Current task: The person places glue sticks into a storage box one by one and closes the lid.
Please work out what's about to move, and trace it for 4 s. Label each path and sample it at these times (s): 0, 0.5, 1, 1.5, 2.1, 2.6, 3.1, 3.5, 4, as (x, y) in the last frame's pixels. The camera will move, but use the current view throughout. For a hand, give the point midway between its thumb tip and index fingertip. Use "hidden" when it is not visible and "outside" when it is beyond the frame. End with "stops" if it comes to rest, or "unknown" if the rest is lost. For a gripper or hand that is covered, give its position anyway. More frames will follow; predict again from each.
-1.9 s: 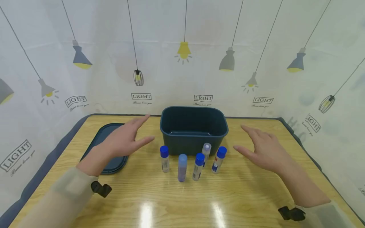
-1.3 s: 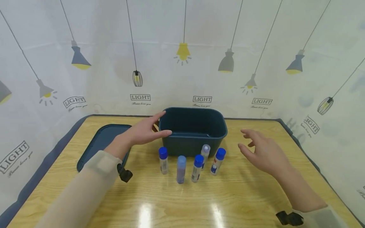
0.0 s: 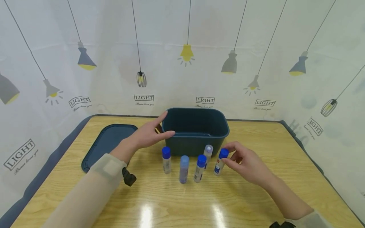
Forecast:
blue-capped glue stick: (221, 161) (231, 153) (236, 122) (215, 110) (195, 121) (184, 125) (180, 125) stops
right hand: (221, 154) (232, 144) (240, 112) (218, 101) (196, 113) (185, 121) (182, 119) (180, 120) (183, 118)

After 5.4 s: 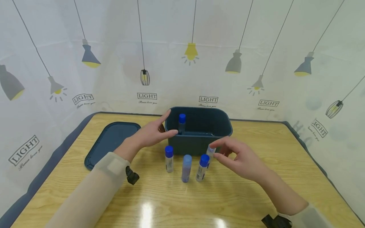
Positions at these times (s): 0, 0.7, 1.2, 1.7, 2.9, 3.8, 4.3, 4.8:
blue-capped glue stick: (202, 168) (202, 168) (202, 169) (205, 166) (226, 130) (210, 120) (205, 119) (199, 119)
right hand: (211, 150) (200, 159) (200, 162) (205, 158) (229, 123) (210, 112) (204, 111) (199, 112)

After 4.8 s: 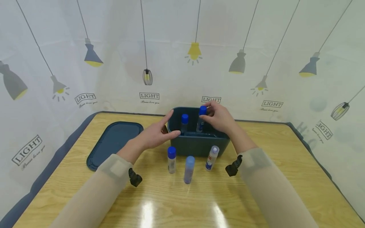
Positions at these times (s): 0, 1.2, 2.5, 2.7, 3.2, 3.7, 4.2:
right hand: (201, 112) (197, 115) (201, 110) (206, 116) (216, 137) (210, 150) (210, 152)

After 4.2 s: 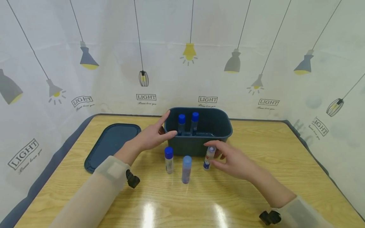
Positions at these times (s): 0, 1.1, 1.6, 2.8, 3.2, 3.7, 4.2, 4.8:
clear-capped glue stick: (209, 158) (213, 156) (216, 158) (212, 116) (210, 120) (209, 125) stops
right hand: (207, 151) (211, 149) (214, 149) (209, 109) (208, 114) (207, 120) (207, 120) (210, 109)

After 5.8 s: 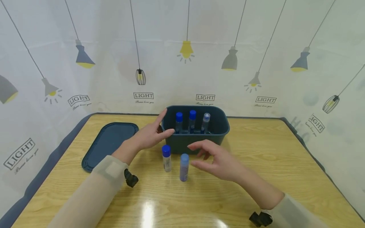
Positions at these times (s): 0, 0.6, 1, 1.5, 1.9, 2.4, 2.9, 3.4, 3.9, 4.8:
light blue glue stick: (184, 167) (184, 168) (187, 166) (195, 153) (201, 132) (205, 116) (196, 120) (186, 123) (184, 127) (182, 127)
right hand: (190, 154) (184, 160) (187, 157) (196, 144) (203, 122) (206, 108) (198, 113) (186, 118) (183, 123) (183, 124)

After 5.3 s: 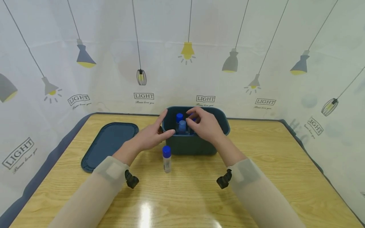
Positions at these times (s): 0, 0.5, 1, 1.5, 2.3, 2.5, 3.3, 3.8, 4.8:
blue-capped glue stick: (167, 159) (167, 159) (167, 159) (167, 159) (169, 159) (174, 154) (206, 116) (200, 120) (194, 124)
right hand: (187, 117) (187, 123) (181, 141) (169, 151) (168, 150) (173, 145) (208, 108) (200, 112) (192, 121)

